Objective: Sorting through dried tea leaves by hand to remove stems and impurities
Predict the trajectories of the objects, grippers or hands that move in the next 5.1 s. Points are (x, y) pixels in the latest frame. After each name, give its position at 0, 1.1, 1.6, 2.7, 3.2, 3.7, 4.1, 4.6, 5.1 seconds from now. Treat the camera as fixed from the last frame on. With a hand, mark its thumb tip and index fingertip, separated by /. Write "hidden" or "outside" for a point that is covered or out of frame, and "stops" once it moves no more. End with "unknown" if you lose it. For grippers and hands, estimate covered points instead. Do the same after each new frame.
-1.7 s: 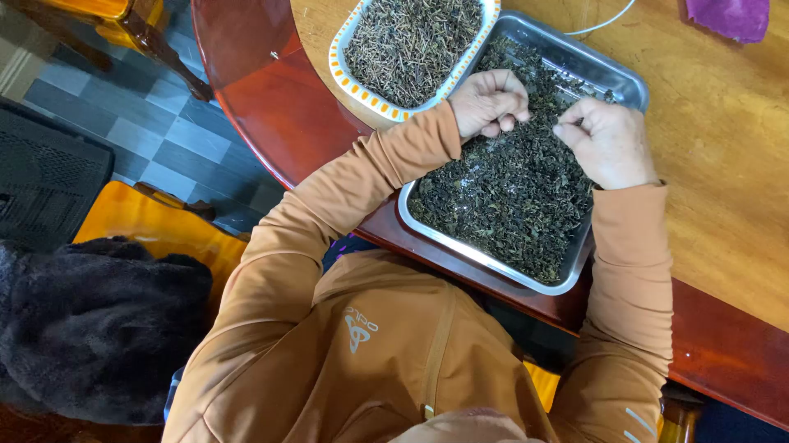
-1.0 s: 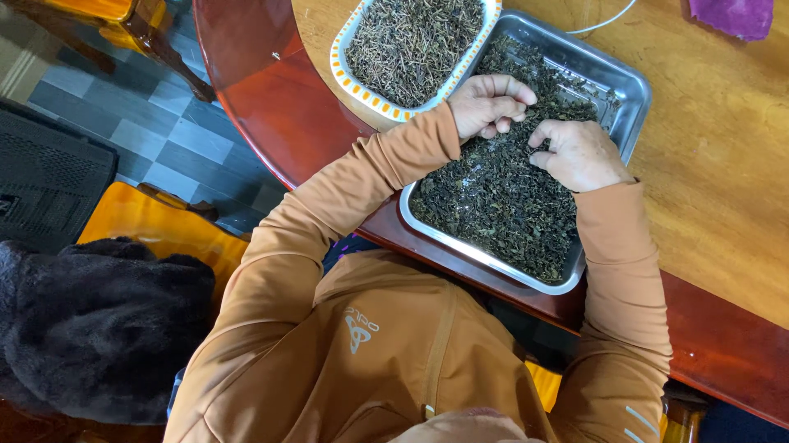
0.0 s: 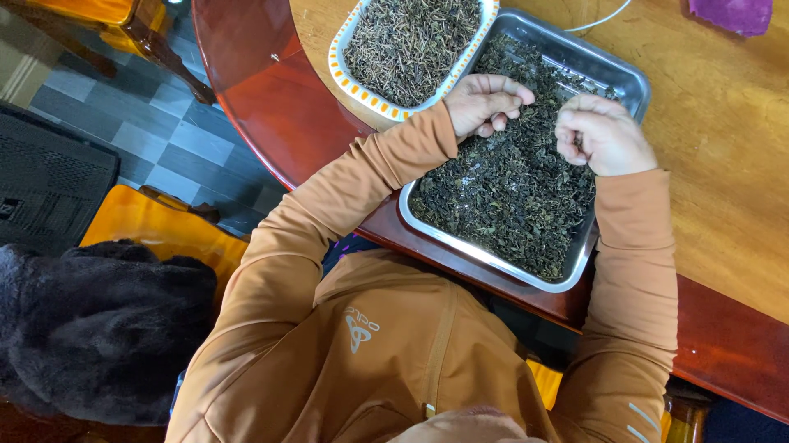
left hand: (521, 101)/(532, 98) (520, 87)/(523, 88) (522, 91)/(525, 93) outside unknown
right hand: (558, 118)/(564, 123) (525, 137)/(517, 124) (530, 136)/(524, 135) (465, 39)/(467, 21) (442, 133)/(430, 125) (468, 152)/(457, 147) (511, 121)/(498, 110) (577, 121)/(573, 113) (544, 133)/(546, 132)

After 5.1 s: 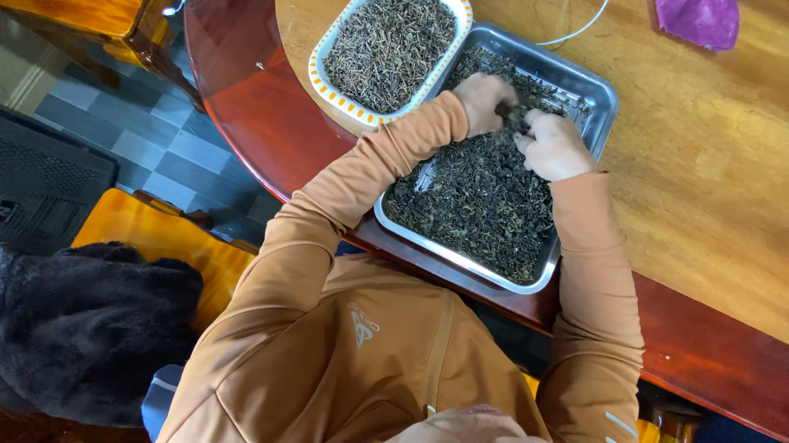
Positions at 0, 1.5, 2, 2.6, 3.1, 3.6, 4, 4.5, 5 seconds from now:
left hand: (499, 123)/(514, 110) (494, 112)/(493, 112) (505, 123)/(506, 121) (509, 119)/(513, 114) (508, 133)/(508, 130) (508, 82)/(504, 84) (499, 80)/(505, 74) (502, 122)/(506, 124) (508, 139)/(514, 133)
right hand: (522, 140)/(525, 139) (534, 138)/(534, 141) (538, 127)/(535, 130) (535, 128)/(536, 127) (547, 111)/(549, 121) (527, 121)/(531, 114) (507, 136)/(508, 131) (509, 137)/(513, 139) (555, 109)/(557, 101)

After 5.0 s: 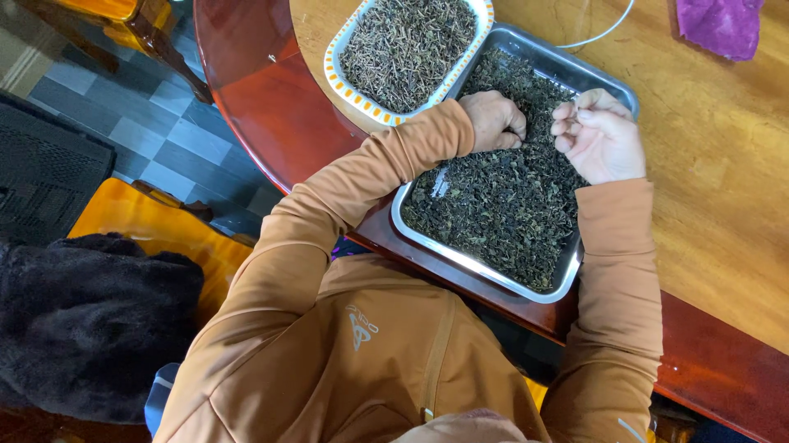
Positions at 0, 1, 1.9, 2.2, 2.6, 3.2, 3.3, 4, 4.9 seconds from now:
left hand: (522, 143)/(529, 137) (525, 100)/(523, 102) (518, 101)/(525, 94) (530, 100)/(516, 98) (534, 106)/(521, 105) (503, 148)/(506, 145) (502, 149)/(507, 146) (474, 112)/(472, 115) (451, 133)/(447, 124)
right hand: (576, 116)/(578, 107) (528, 145)/(525, 144) (531, 135)/(530, 136) (544, 128)/(551, 121) (527, 143)/(527, 146) (567, 122)/(570, 112) (554, 125)/(553, 118) (517, 159)/(509, 153) (529, 153)/(523, 150)

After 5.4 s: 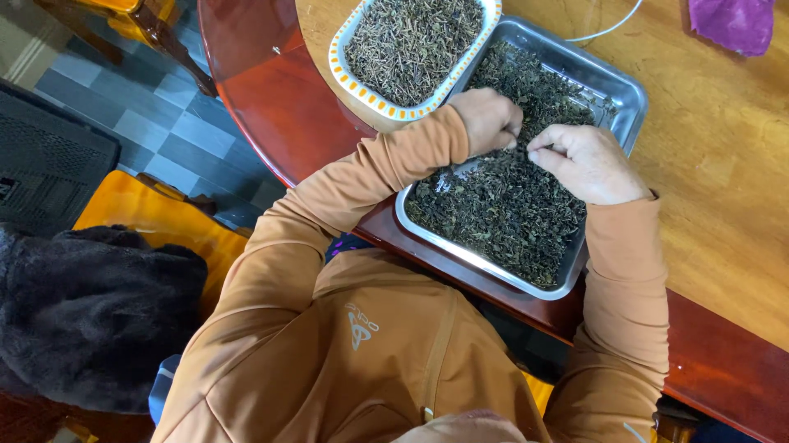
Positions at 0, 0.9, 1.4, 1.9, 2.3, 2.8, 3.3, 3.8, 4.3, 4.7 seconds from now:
small dried tea stem: hidden hidden hidden hidden hidden hidden hidden (516, 153) (532, 130) (535, 130)
left hand: (512, 147)/(511, 140) (507, 134)/(509, 133) (504, 141)/(513, 134) (513, 152)/(524, 145) (505, 148)/(507, 152) (503, 139)/(506, 139) (505, 155)/(504, 150) (503, 152)/(502, 152) (525, 133)/(522, 129) (519, 110)/(524, 104)
right hand: (533, 155)/(525, 150) (567, 150)/(565, 145) (533, 160)/(529, 151) (555, 139)/(551, 136) (562, 137)/(560, 130) (520, 156)/(518, 151) (524, 159)/(522, 150) (525, 157)/(522, 149) (535, 142)/(533, 147) (545, 134)/(549, 145)

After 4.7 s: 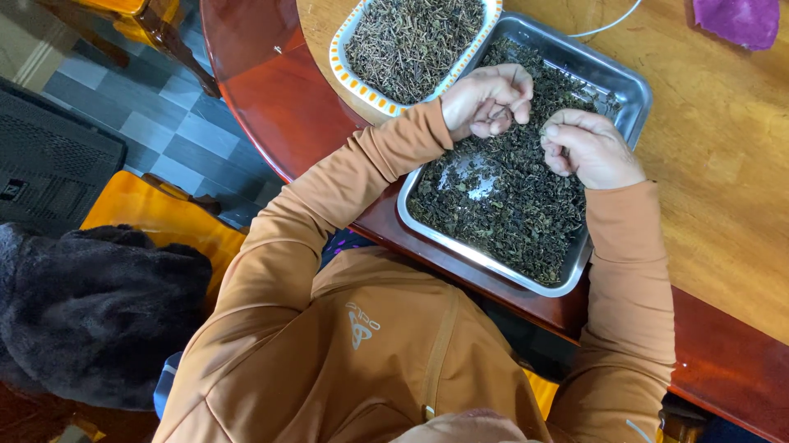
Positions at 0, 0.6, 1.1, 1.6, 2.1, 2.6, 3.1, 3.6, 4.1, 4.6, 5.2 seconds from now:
left hand: (519, 104)/(524, 98) (536, 127)/(539, 120) (502, 129)/(502, 127) (493, 133)/(490, 129) (518, 90)/(517, 87) (513, 91)/(519, 91) (510, 102)/(518, 100) (482, 176)/(483, 172) (476, 172)/(470, 175) (510, 124)/(513, 133) (540, 128)/(545, 118)
right hand: (545, 128)/(549, 139) (530, 142)/(536, 143) (509, 160)/(509, 159) (513, 157)/(507, 159) (511, 147)/(510, 142) (509, 146)/(504, 146) (540, 133)/(540, 132) (582, 111)/(575, 111) (581, 119)/(578, 122) (560, 138)/(554, 140) (551, 134)/(545, 122)

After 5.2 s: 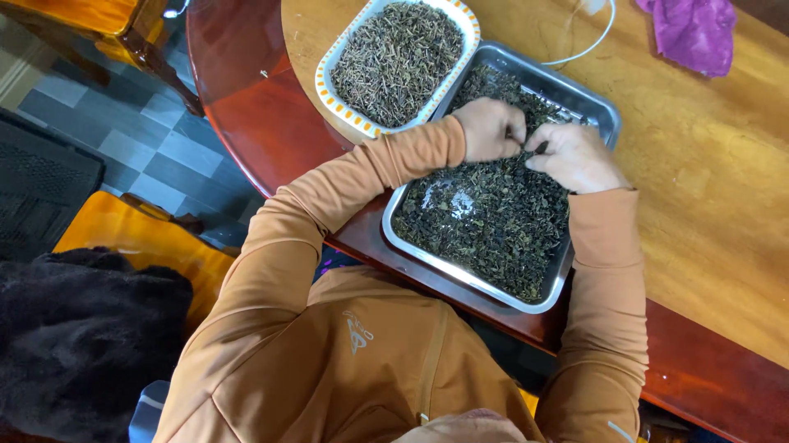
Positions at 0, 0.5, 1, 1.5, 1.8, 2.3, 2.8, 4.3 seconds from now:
left hand: (520, 148)/(525, 138) (496, 147)/(501, 137) (490, 136)/(502, 134) (486, 139)/(491, 138) (487, 139)/(492, 136) (486, 140)/(492, 138) (505, 143)/(512, 142) (512, 151)/(512, 146)
right hand: (530, 154)/(524, 142) (539, 149)/(535, 146) (526, 154)/(523, 146) (523, 156)/(522, 140) (521, 149)/(521, 149) (523, 150)/(524, 148) (546, 127)/(552, 136) (515, 150)/(521, 149)

